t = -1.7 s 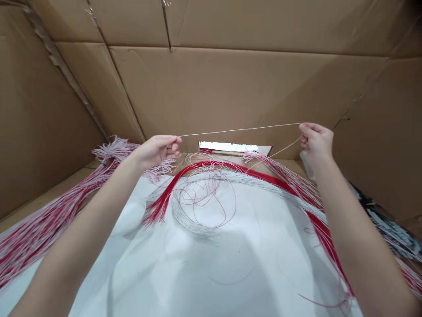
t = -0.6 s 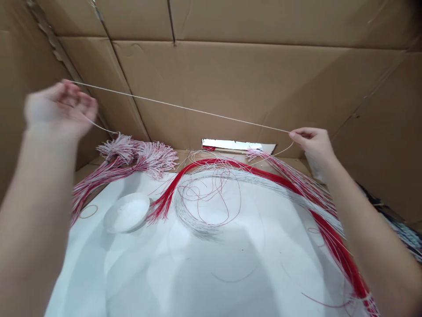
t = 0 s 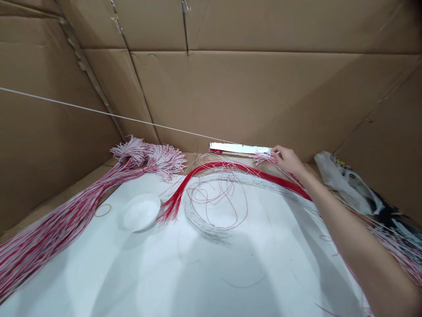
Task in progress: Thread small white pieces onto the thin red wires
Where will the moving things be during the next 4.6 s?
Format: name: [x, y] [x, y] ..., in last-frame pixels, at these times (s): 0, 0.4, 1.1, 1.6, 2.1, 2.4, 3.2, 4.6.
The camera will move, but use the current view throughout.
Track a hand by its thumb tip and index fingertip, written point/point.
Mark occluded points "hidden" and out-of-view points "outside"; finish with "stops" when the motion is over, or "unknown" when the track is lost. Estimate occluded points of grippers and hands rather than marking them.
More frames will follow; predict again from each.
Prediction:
thin white wire: [132, 120] [137, 109] [246, 162] [241, 169] [239, 196] [238, 230] [254, 247] [243, 258]
thin red wire: [224, 204] [224, 204] [224, 204] [224, 204] [224, 204] [224, 204] [257, 212] [254, 213]
right hand: [272, 155]/[271, 156] [273, 143]/[275, 142] [247, 152]/[245, 146] [245, 159]/[241, 151] [243, 199]/[239, 197] [242, 232]/[243, 238] [263, 250]/[262, 261] [251, 266]/[252, 275]

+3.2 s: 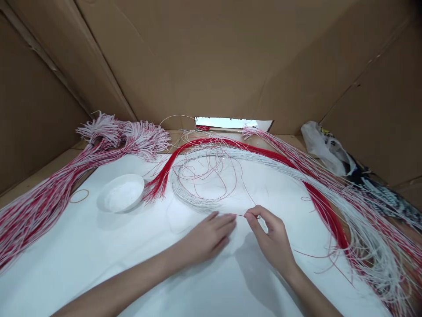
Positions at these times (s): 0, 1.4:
thin white wire: [240, 214] [228, 224]
left hand: [228, 242]/[241, 229] [223, 226]/[222, 233]
right hand: [248, 215]/[247, 224] [237, 229]/[237, 237]

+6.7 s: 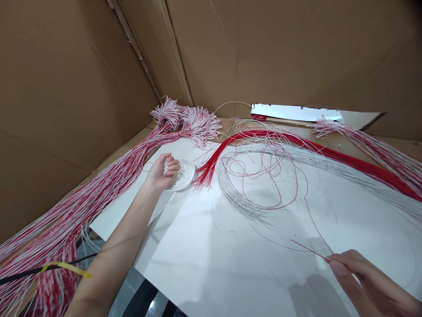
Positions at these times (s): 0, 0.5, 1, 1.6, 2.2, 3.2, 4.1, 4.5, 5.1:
thin white wire: hidden [292, 249] [299, 248] [317, 256] [321, 256] [326, 255] stops
thin red wire: hidden [306, 198] [317, 196] [336, 202] stops
handful of small white pieces: [167, 166] [169, 167] [170, 166] [298, 315] [296, 305] [300, 307] outside [314, 313] [300, 292]
left hand: [172, 156]/[165, 162] [173, 154]/[165, 163] [174, 152]/[165, 160] outside outside/[297, 310] outside/[308, 311] outside [320, 316]/outside [278, 255]/[287, 249]

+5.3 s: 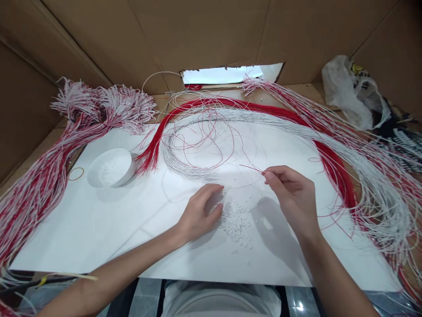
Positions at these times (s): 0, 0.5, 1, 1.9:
thin white wire: [241, 187] [253, 187] [254, 191] [246, 197]
handful of small white pieces: [235, 222] [238, 224] [247, 227] [248, 250]
left hand: [219, 204]/[224, 190] [241, 212]/[252, 197] [261, 224]/[274, 226] [256, 286]/[264, 258]

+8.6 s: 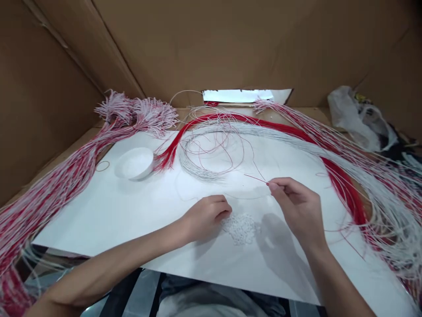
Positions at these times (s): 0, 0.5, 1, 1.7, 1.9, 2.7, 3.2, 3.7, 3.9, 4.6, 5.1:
thin white wire: [247, 198] [248, 193] [240, 189] stops
thin red wire: [253, 159] [254, 158] [246, 158] stops
single small white piece: [230, 211] [233, 208] [221, 194] [221, 197] stops
left hand: [227, 212]/[232, 218] [233, 209]/[236, 209] [222, 196]/[220, 192] [223, 203]/[220, 197] [223, 203]/[220, 196] [223, 204]/[220, 198] [224, 206]/[219, 192] [224, 205]/[218, 192] [224, 205]/[215, 191] [223, 202]/[213, 191] [221, 207]/[219, 196]
right hand: [271, 185]/[268, 189] [266, 189]/[263, 191] [249, 200]/[246, 200] [247, 202]/[244, 203] [247, 203]/[244, 205] [247, 204]/[244, 207] [247, 201]/[243, 204] [246, 203]/[241, 204] [245, 205]/[240, 206] [247, 205]/[241, 206] [248, 207]/[244, 207]

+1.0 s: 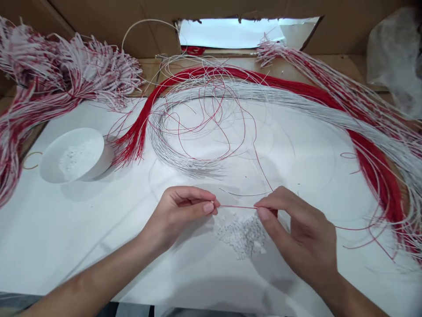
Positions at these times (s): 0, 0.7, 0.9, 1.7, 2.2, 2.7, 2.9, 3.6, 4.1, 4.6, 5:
single small white piece: [216, 205] [215, 212] [215, 212] [213, 212] [216, 217] [216, 217] [217, 218] [215, 214] [216, 216] [216, 214] [214, 213]
left hand: [217, 208]/[213, 200] [218, 221]/[213, 212] [219, 221]/[214, 211] [219, 221]/[214, 214] [221, 224]/[212, 201] [220, 223]/[209, 201] [222, 224]/[205, 199] [219, 219]/[202, 202] [217, 225]/[211, 211] [216, 222]/[214, 213] [213, 219]/[214, 210]
right hand: [261, 213]/[257, 216] [259, 220]/[255, 224] [259, 221]/[254, 227] [258, 222]/[254, 229] [257, 217]/[252, 223] [257, 219]/[250, 225] [254, 222]/[248, 228] [258, 223]/[249, 229] [258, 223]/[254, 228] [253, 213]/[250, 221] [247, 219]/[241, 222]

